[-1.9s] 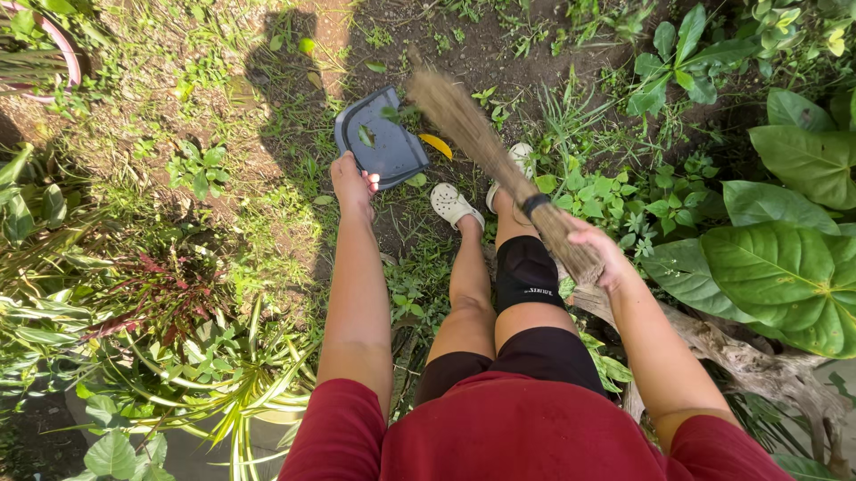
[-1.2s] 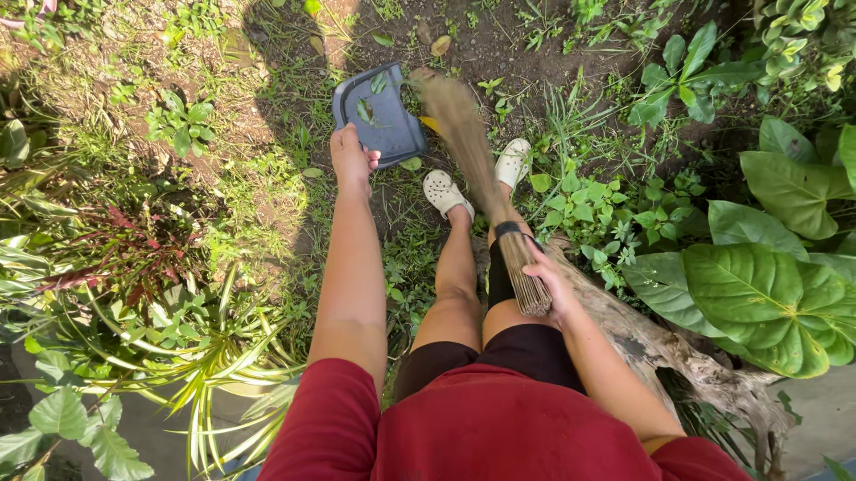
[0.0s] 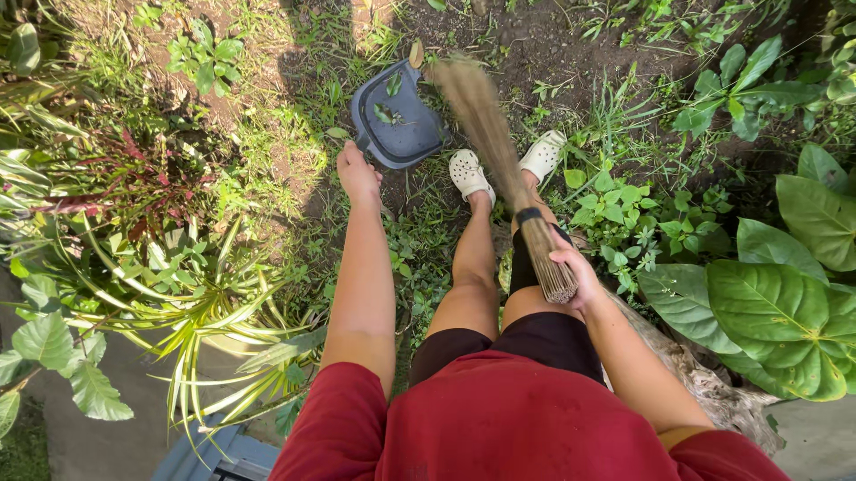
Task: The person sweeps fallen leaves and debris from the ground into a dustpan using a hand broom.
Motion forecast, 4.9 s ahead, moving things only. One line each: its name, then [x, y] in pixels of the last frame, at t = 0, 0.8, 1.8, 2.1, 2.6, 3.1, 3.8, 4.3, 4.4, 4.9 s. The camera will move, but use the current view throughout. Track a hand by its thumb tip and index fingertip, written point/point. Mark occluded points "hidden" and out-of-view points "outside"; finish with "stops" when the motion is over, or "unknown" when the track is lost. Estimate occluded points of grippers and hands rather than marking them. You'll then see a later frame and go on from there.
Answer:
stick hand broom: [510, 180] [448, 182] [498, 134] [413, 203] [437, 186] [444, 202] outside outside outside outside
blue-gray long-handled dustpan: [397, 116] [378, 118] [358, 134] [339, 141] [330, 145] [333, 145] [356, 129] [433, 131] [449, 148] [491, 194]
yellow leaf: [463, 111] [437, 121] [403, 134] [402, 150] [380, 156] [385, 152] [402, 114] [455, 87] [460, 101] [500, 143]
left hand: [346, 142]/[358, 146] [353, 141]/[368, 154] [308, 184]/[324, 191] [316, 175]/[335, 183] [315, 160]/[335, 176] [311, 162]/[333, 173] [366, 225]/[363, 219] [507, 215]/[503, 214] [513, 224]/[514, 222] [506, 211]/[513, 208]
right hand: [549, 256]/[534, 226] [485, 229]/[479, 208] [536, 195]/[530, 169] [465, 248]/[456, 229] [476, 215]/[477, 203] [476, 236]/[472, 220] [581, 12]/outside outside outside outside

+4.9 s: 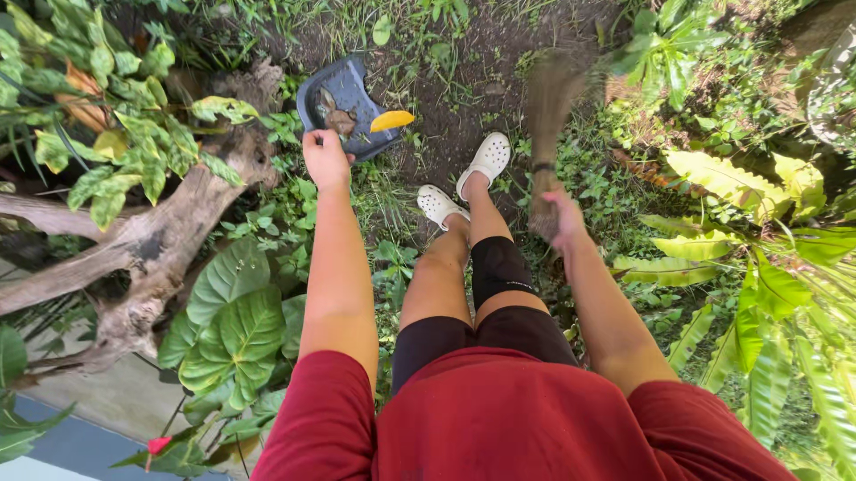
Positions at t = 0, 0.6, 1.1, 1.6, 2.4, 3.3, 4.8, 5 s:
stick hand broom: [546, 147] [448, 159] [414, 95] [402, 103] [408, 176] [357, 131] [521, 34] outside
blue-gray long-handled dustpan: [344, 111] [320, 131] [284, 149] [285, 145] [274, 143] [262, 156] outside outside
yellow leaf: [392, 120] [366, 140] [327, 156] [323, 151] [313, 149] [292, 161] outside outside
left hand: [327, 129]/[329, 134] [320, 153]/[320, 156] [280, 183]/[285, 189] [278, 172]/[286, 181] [280, 173]/[284, 181] [269, 208]/[275, 210] outside outside
right hand: [557, 187]/[551, 184] [469, 206]/[477, 185] [441, 157]/[446, 126] [440, 163]/[446, 131] [445, 207]/[453, 193] [388, 186]/[404, 150] [587, 110]/[569, 109] [606, 53]/[599, 71]

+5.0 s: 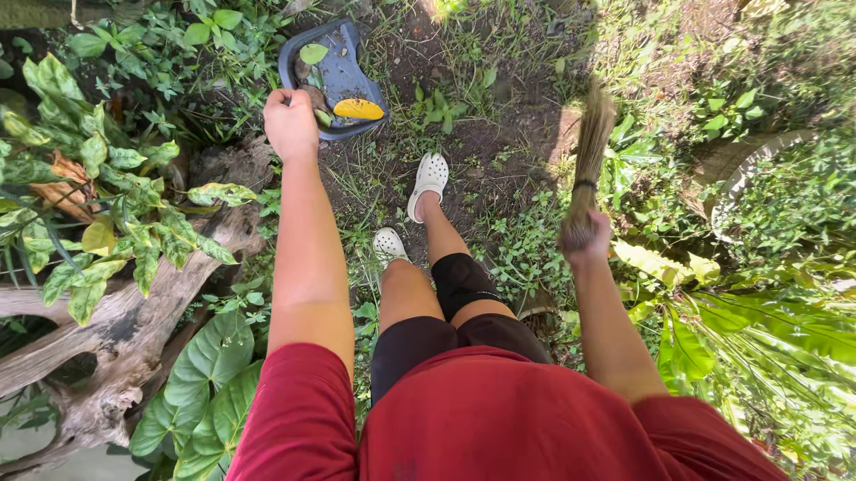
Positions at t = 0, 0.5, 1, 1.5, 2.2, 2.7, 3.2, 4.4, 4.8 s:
stick hand broom: [588, 167] [517, 173] [488, 150] [556, 104] [444, 96] [582, 128] [597, 129] [480, 96] [410, 175]
blue-gray long-handled dustpan: [330, 79] [337, 68] [335, 68] [338, 66] [337, 64] [341, 65] [353, 59] [338, 58] [330, 62]
yellow leaf: [357, 110] [365, 99] [363, 98] [364, 96] [363, 94] [368, 94] [378, 88] [368, 92] [365, 103]
right hand: [590, 212]/[580, 214] [572, 252]/[548, 234] [532, 212]/[511, 196] [554, 147]/[553, 155] [464, 168]/[467, 132] [581, 165]/[571, 171] [607, 204]/[593, 192] [529, 177]/[520, 142] [479, 223]/[460, 197]

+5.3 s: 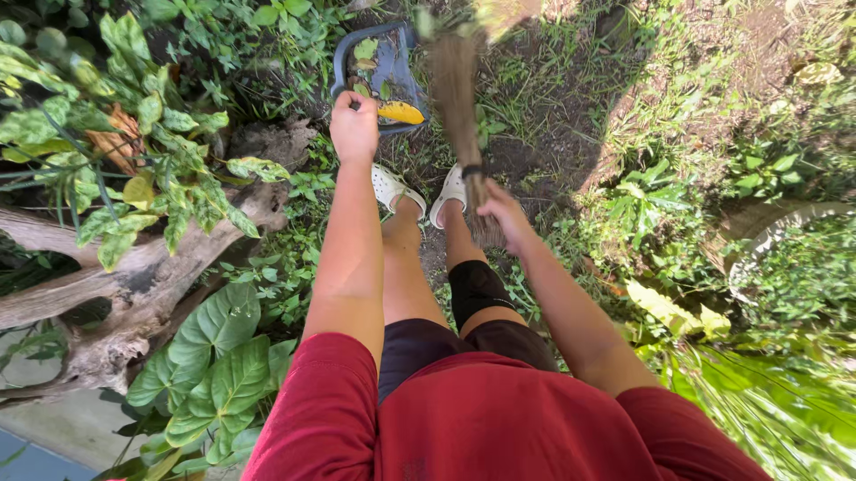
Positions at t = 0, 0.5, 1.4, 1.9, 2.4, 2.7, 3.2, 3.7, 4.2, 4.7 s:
stick hand broom: [464, 140] [531, 99] [383, 177] [359, 35] [381, 98] [369, 20] [395, 6] [423, 191] [396, 179] [240, 126]
blue-gray long-handled dustpan: [377, 77] [347, 93] [294, 95] [268, 117] [258, 112] [260, 109] [286, 135] [305, 198] [307, 225] [308, 221]
yellow leaf: [400, 114] [379, 118] [343, 124] [310, 127] [301, 123] [304, 116] [318, 135] [333, 191] [337, 220] [333, 212]
left hand: [369, 96]/[363, 100] [297, 134]/[301, 134] [296, 128]/[296, 132] [291, 132]/[303, 147] [283, 120]/[295, 137] [284, 114]/[294, 133] [313, 200]/[317, 199] [326, 226]/[335, 228] [327, 240]/[335, 240] [339, 252]/[345, 250]
right hand: [485, 211]/[487, 184] [537, 164]/[551, 143] [442, 232]/[444, 207] [383, 114]/[398, 78] [457, 157]/[457, 131] [403, 75]/[410, 77] outside [482, 153]/[486, 154] [440, 171]/[439, 156] [284, 104]/[285, 94]

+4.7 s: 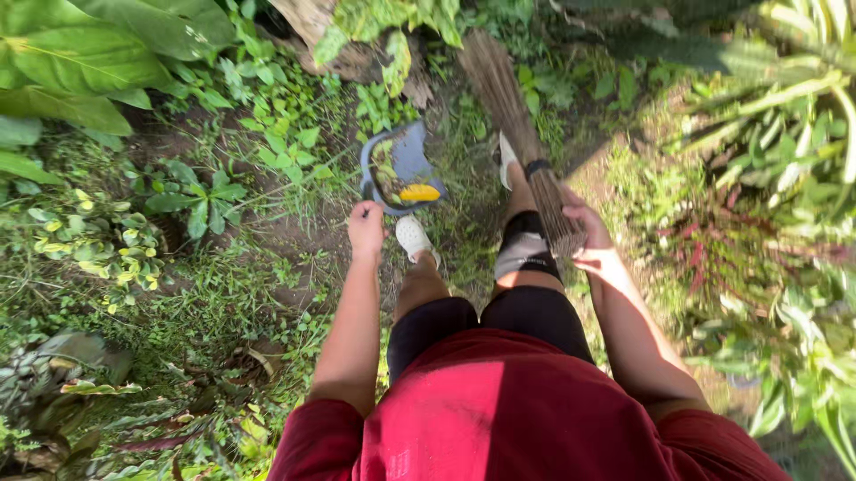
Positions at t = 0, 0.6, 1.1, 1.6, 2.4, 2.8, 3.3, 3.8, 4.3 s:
stick hand broom: [524, 147] [519, 88] [534, 32] [564, 34] [515, 86] [546, 155] [508, 147] [540, 105] [578, 90]
yellow leaf: [419, 194] [444, 173] [442, 173] [441, 173] [438, 175] [442, 177] stops
left hand: [379, 205]/[380, 209] [413, 188]/[416, 191] [418, 181]/[418, 183] [422, 179]/[421, 182] [421, 176]/[420, 179] [422, 175]/[419, 180] [425, 175]/[423, 179] [427, 180]/[424, 183] [408, 199]/[375, 216]
right hand: [569, 209]/[549, 182] [576, 132]/[561, 112] [562, 84]/[562, 58] [625, 83]/[612, 58] [563, 119]/[554, 102] [649, 156]/[627, 173] [559, 171]/[551, 186] [586, 151]/[576, 140] [657, 123]/[638, 137]

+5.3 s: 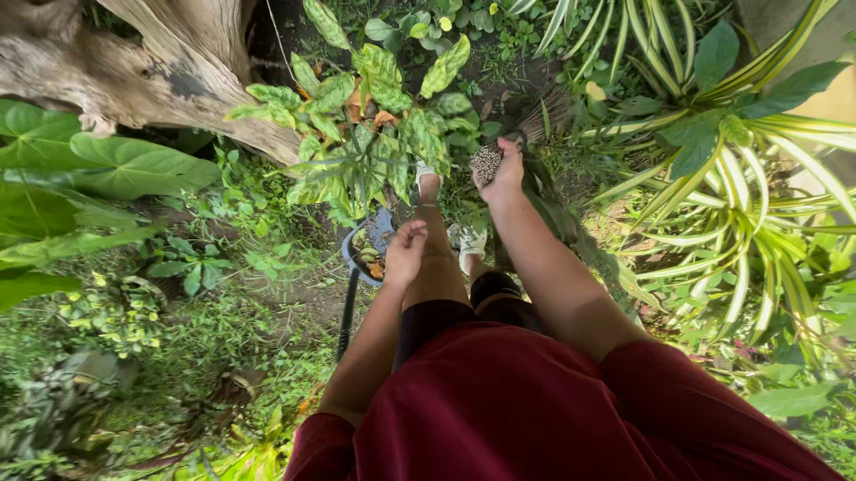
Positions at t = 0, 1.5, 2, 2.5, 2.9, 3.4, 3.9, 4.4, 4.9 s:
stick hand broom: [515, 138] [591, 155] [585, 144] [602, 113] [601, 136] [538, 188] [510, 165] [606, 90] [596, 139]
left hand: [421, 233]/[423, 225] [465, 205]/[469, 201] [475, 213]/[478, 208] [462, 242]/[464, 237] [458, 279]/[462, 275] [449, 264]/[450, 258] [423, 248]/[426, 242] [418, 240]/[420, 234] [464, 239]/[466, 234]
right hand: [502, 139]/[492, 146] [614, 217]/[596, 216] [590, 182]/[577, 185] [590, 155]/[581, 137] [665, 174]/[639, 156] [588, 194]/[576, 194] [541, 183]/[540, 189] [628, 119]/[616, 125] [687, 173]/[657, 179]

